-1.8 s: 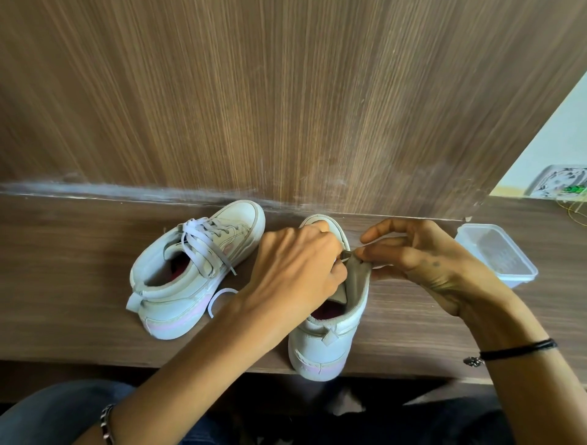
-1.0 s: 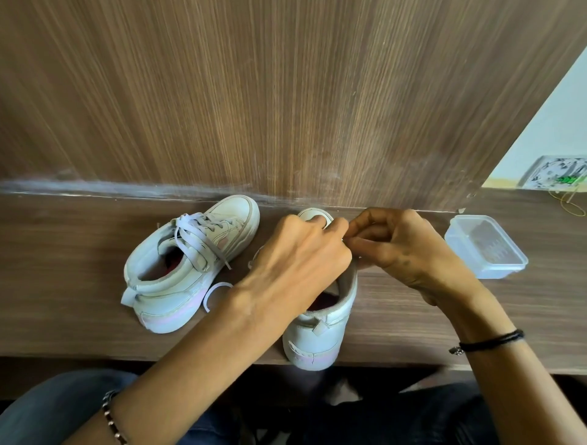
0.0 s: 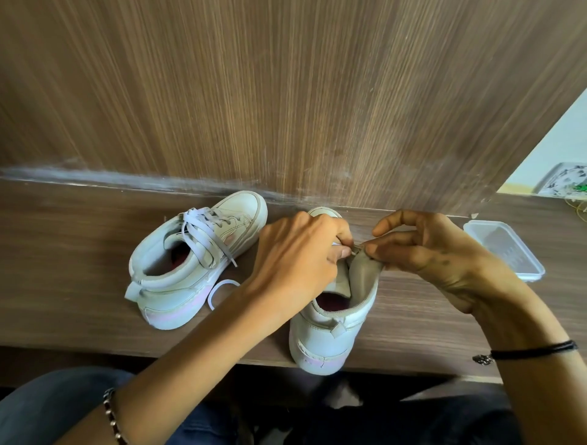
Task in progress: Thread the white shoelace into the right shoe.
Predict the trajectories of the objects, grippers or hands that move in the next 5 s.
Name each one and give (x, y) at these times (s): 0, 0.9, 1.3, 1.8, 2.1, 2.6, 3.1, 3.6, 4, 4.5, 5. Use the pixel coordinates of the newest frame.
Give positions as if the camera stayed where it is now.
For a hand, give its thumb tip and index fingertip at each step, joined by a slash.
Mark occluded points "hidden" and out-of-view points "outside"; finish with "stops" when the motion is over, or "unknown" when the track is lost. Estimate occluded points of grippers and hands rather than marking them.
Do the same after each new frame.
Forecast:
white shoelace: (349, 250) (222, 285) (351, 250) (355, 251) (356, 252) (224, 284) (343, 245) (338, 245) (375, 235) (323, 242) (323, 241)
left hand: (348, 238)/(351, 233) (322, 287)/(332, 271) (351, 236)/(352, 231) (353, 237)/(354, 231) (346, 241)/(350, 236) (336, 253)/(345, 244) (346, 237)/(353, 213) (328, 244)/(351, 224) (341, 267)/(323, 211) (335, 268)/(313, 219) (337, 268)/(313, 239)
right hand: (369, 254)/(374, 237) (359, 249)/(367, 235) (372, 261)/(377, 237) (376, 266)/(386, 239) (372, 264)/(382, 238) (360, 248)/(369, 240) (361, 259)/(352, 261) (359, 256)/(354, 254) (443, 202)/(450, 197) (352, 227)/(362, 259) (377, 215)/(378, 238)

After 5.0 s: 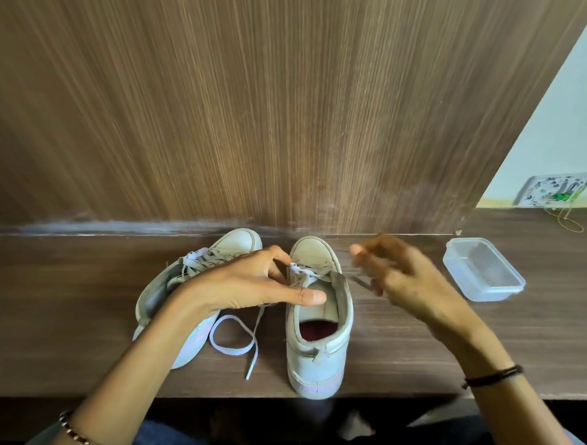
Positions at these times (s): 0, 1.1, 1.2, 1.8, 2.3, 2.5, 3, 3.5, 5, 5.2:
white shoelace: (310, 273) (319, 273) (321, 275) (330, 277) (331, 274) (338, 273) (325, 270) (321, 274) (326, 273) (320, 270)
left hand: (322, 298)/(302, 270) (312, 268)/(317, 272) (316, 268)/(321, 272) (321, 278)/(323, 271) (326, 277)/(319, 284) (331, 271)/(312, 288) (317, 267)/(318, 273) (322, 282)/(315, 280) (329, 270)/(325, 270) (316, 255)/(309, 263)
right hand: (356, 245)/(360, 266) (343, 270)/(332, 264) (344, 272)/(334, 269) (344, 284)/(332, 274) (343, 277)/(336, 278) (342, 270)/(347, 295) (340, 275)/(336, 284) (338, 279)/(334, 277) (348, 271)/(333, 270) (346, 281)/(335, 273)

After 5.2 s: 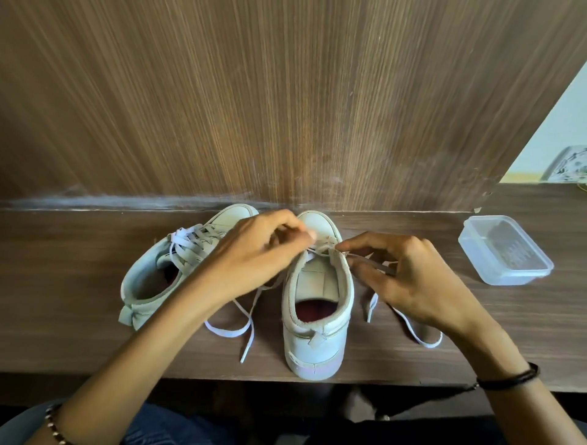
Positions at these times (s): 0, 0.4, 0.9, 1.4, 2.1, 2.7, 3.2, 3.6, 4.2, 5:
white shoelace: (321, 250) (316, 249) (314, 247) (314, 246) (364, 205) (338, 190) (368, 200) (341, 203) (306, 254) (299, 262)
left hand: (317, 232)/(310, 241) (300, 234)/(285, 265) (297, 241)/(285, 265) (289, 231)/(279, 249) (346, 186)/(342, 230) (296, 179)/(303, 201) (357, 196)/(350, 227) (338, 218)/(309, 228) (291, 256)/(294, 255) (283, 256)/(287, 259)
right hand: (351, 262)/(338, 253) (346, 237)/(355, 282) (343, 245)/(349, 266) (343, 245)/(347, 265) (411, 180)/(427, 216) (442, 173)/(446, 211) (418, 193)/(411, 199) (388, 192)/(391, 198) (311, 244)/(310, 236) (308, 269)/(316, 270)

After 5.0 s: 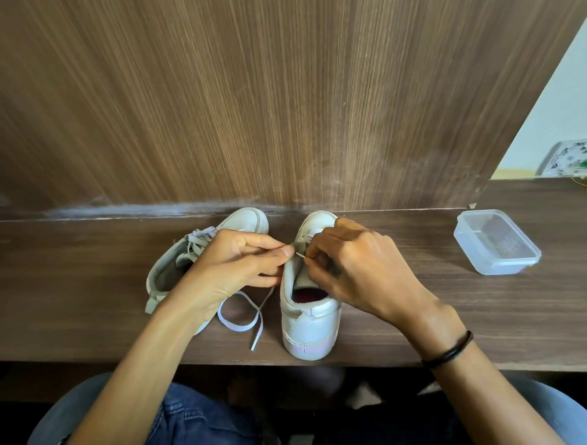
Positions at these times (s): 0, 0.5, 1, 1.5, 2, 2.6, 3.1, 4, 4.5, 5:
white shoelace: (302, 255) (259, 311) (284, 245) (306, 246) (272, 249) (276, 245) (290, 249) (302, 249) (301, 253) (296, 250)
left hand: (288, 251)/(291, 254) (289, 254)/(296, 254) (256, 229)/(261, 235) (288, 243)/(279, 258) (243, 192)/(236, 210) (259, 201)/(247, 209) (275, 241)/(283, 229) (279, 257)/(288, 255) (280, 253)/(288, 250) (284, 249)/(291, 248)
right hand: (310, 262)/(318, 262) (307, 248)/(322, 254) (294, 280)/(326, 241) (296, 284)/(335, 245) (295, 272)/(340, 253) (298, 270)/(338, 251) (310, 253)/(331, 250) (328, 242)/(321, 244) (315, 260)/(306, 247) (301, 259)/(301, 254)

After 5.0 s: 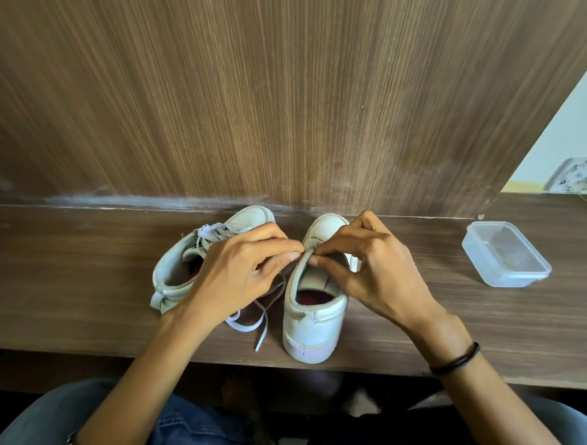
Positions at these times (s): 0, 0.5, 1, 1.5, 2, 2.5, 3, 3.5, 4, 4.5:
white shoelace: (307, 250) (312, 251) (319, 251) (315, 251) (318, 251) (319, 251) (312, 252) (296, 255) (301, 241) (333, 170)
left hand: (295, 250)/(302, 249) (302, 235)/(298, 257) (297, 245)/(299, 258) (297, 237)/(295, 254) (301, 246)/(305, 258) (306, 244)/(299, 263) (291, 239)/(289, 257) (291, 252)/(300, 257) (283, 199)/(285, 227) (258, 169)/(269, 158)
right hand: (312, 260)/(312, 255) (322, 240)/(312, 253) (347, 252)/(338, 246) (347, 250)/(337, 246) (339, 239)/(333, 256) (355, 226)/(347, 237) (347, 248)/(336, 251) (333, 243)/(328, 252) (342, 228)/(336, 240) (406, 165)/(401, 157)

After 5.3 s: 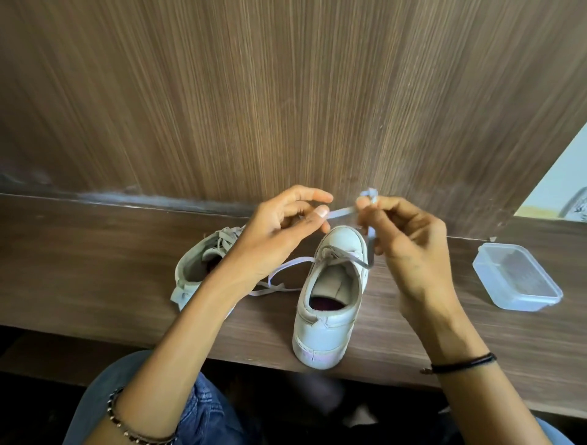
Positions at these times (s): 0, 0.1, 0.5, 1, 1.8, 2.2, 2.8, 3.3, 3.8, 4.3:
white shoelace: (349, 212) (356, 205) (345, 227) (350, 237) (355, 260) (357, 262) (339, 259) (367, 264) (381, 255) (342, 259)
left hand: (324, 209)/(333, 201) (310, 202)/(321, 200) (305, 194)/(309, 174) (342, 247)/(348, 248) (345, 257)/(338, 267) (347, 256)/(340, 263) (349, 264)/(345, 247) (337, 268)/(314, 264) (322, 265)/(309, 269) (324, 264)/(309, 268)
right hand: (365, 203)/(359, 214) (391, 198)/(381, 207) (367, 218)/(369, 220) (352, 272)/(357, 278) (368, 273)/(359, 280) (364, 272)/(357, 279) (362, 262)/(361, 270) (441, 217)/(436, 223) (514, 179)/(519, 197) (372, 234)/(373, 258)

